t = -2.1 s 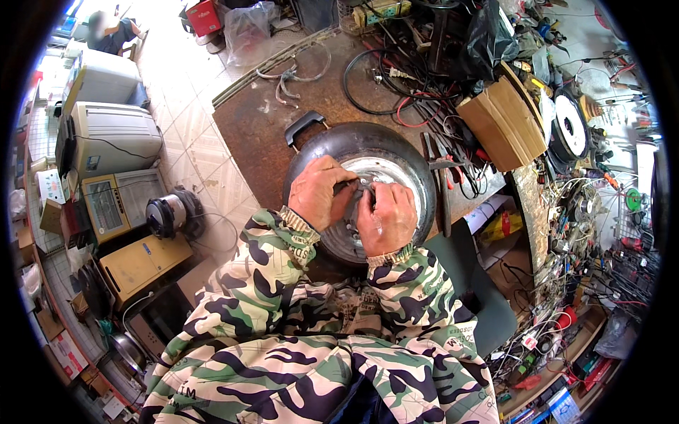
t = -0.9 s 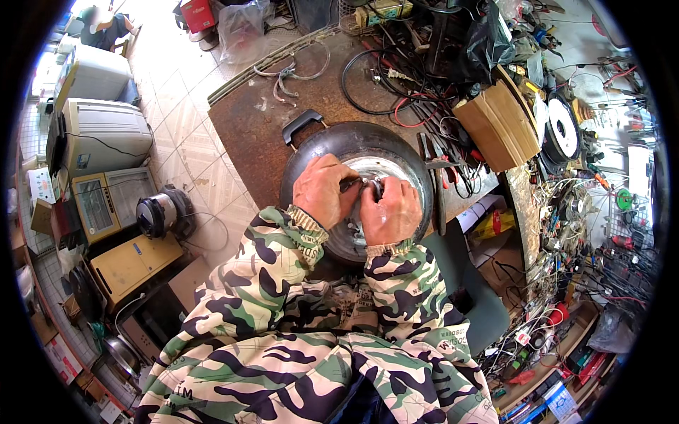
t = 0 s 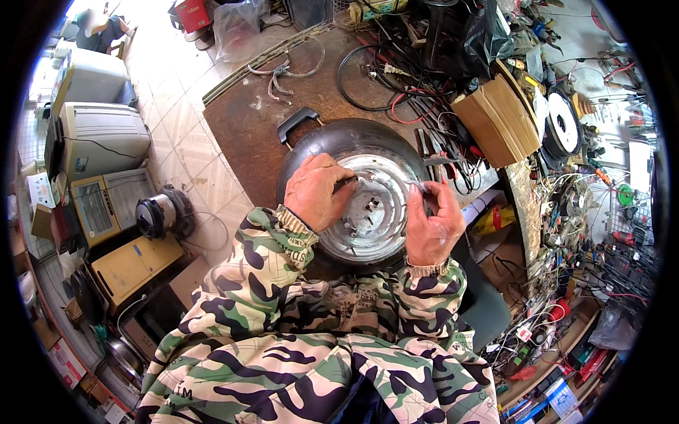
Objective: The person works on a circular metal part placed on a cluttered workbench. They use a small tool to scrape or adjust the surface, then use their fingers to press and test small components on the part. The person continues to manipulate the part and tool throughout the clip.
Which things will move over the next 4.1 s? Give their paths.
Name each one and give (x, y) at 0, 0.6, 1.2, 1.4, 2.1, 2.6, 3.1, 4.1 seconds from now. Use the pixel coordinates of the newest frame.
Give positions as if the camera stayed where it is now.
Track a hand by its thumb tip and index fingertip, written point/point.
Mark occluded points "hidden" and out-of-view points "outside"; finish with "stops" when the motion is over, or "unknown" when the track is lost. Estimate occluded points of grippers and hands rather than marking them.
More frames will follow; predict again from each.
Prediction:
small metal component with a white tip: (422, 190) (431, 215) (443, 218) (449, 223) (432, 265) (430, 268) (441, 259) (443, 257)
left hand: (350, 187)/(349, 175) (342, 183)/(344, 172) (337, 186)/(339, 171) (338, 185)/(339, 171) (334, 187)/(346, 162) (328, 203)/(348, 175) (326, 204)/(345, 176) (332, 199)/(340, 169)
right hand: (411, 190)/(422, 186) (425, 216)/(435, 212) (438, 218)/(447, 217) (446, 224)/(453, 224) (430, 266)/(436, 267) (426, 271)/(432, 271) (438, 260)/(443, 262) (440, 259)/(445, 260)

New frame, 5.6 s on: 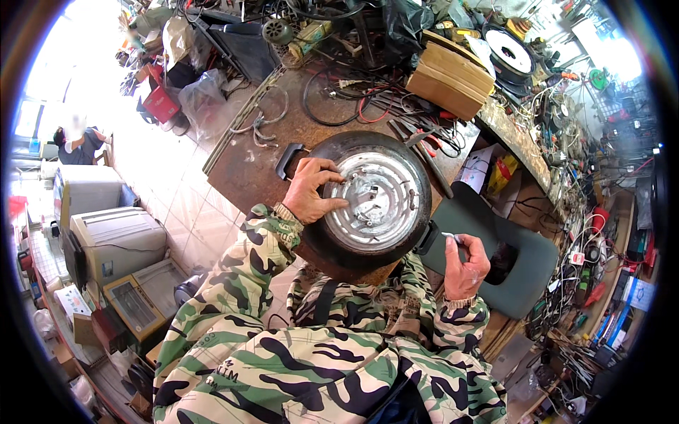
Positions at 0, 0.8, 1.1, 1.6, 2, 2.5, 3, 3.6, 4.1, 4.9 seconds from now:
small metal component with a white tip: (454, 237) (453, 228) (458, 224) (453, 218) (457, 216) (458, 216) (453, 212) (450, 207) (446, 209) (453, 210)
left hand: (343, 207)/(339, 177) (340, 210)/(346, 182) (337, 208)/(342, 184) (331, 207)/(347, 180) (333, 206)/(345, 180) (329, 212)/(341, 182) (333, 217)/(339, 190) (334, 211)/(340, 186) (331, 203)/(331, 180) (318, 197)/(322, 177)
right hand: (451, 240)/(456, 240) (451, 230)/(456, 230) (457, 227)/(461, 227) (452, 220)/(457, 220) (455, 218)/(460, 218) (457, 218)/(461, 218) (452, 215)/(456, 215) (449, 211)/(453, 211) (446, 211)/(451, 210) (452, 213)/(456, 213)

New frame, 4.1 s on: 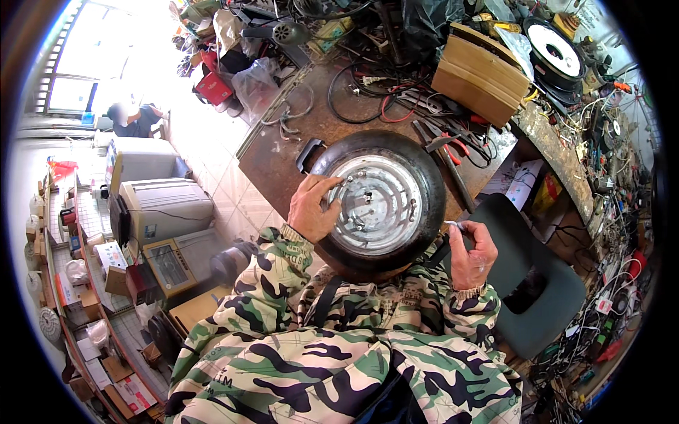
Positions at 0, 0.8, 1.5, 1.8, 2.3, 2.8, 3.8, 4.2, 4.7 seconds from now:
small metal component with a white tip: (455, 225) (464, 227) (462, 225) (463, 224) (429, 237) (386, 275) (403, 283) (425, 254) (452, 214)
left hand: (336, 201)/(340, 179) (322, 195)/(326, 176) (335, 210)/(344, 181) (330, 210)/(339, 186) (352, 272)/(356, 256) (379, 281)/(387, 268) (393, 285)/(404, 283) (413, 269)/(412, 258) (438, 242)/(445, 225)
right hand: (454, 227)/(460, 227) (461, 230)/(467, 231) (460, 228)/(465, 228) (461, 226)/(466, 227) (428, 243)/(435, 239) (393, 279)/(388, 268) (400, 286)/(399, 275) (424, 268)/(401, 255) (452, 220)/(451, 204)

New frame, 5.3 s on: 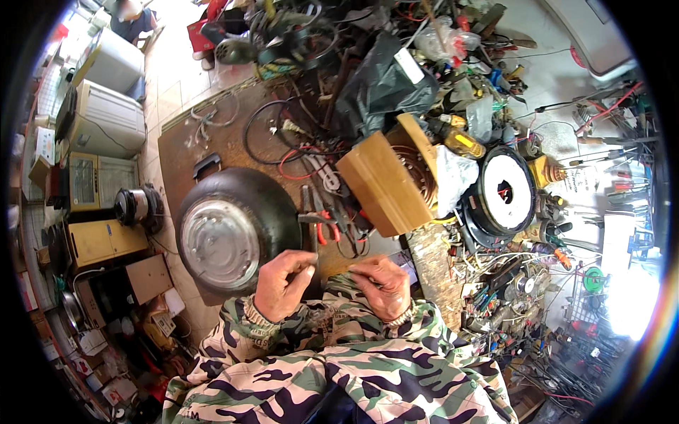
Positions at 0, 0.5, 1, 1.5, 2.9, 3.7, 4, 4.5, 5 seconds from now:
small clear plastic bag: (454, 178) (454, 178) (454, 174) (465, 176) (465, 177) (464, 178) (464, 179) (462, 181) (470, 183)
left hand: (310, 269)/(313, 254) (369, 191)/(384, 175) (413, 178)/(408, 165) (454, 188)/(448, 181) (450, 195)/(446, 191) (445, 193)/(444, 188) (446, 195)/(445, 190) (441, 195)/(438, 186) (452, 190)/(452, 175)
right hand: (353, 276)/(354, 264) (436, 204)/(432, 198) (431, 219)/(432, 211) (447, 200)/(456, 200) (451, 199)/(451, 201) (454, 199)/(448, 203) (453, 199)/(448, 203) (468, 195)/(473, 198) (485, 205)/(480, 194)

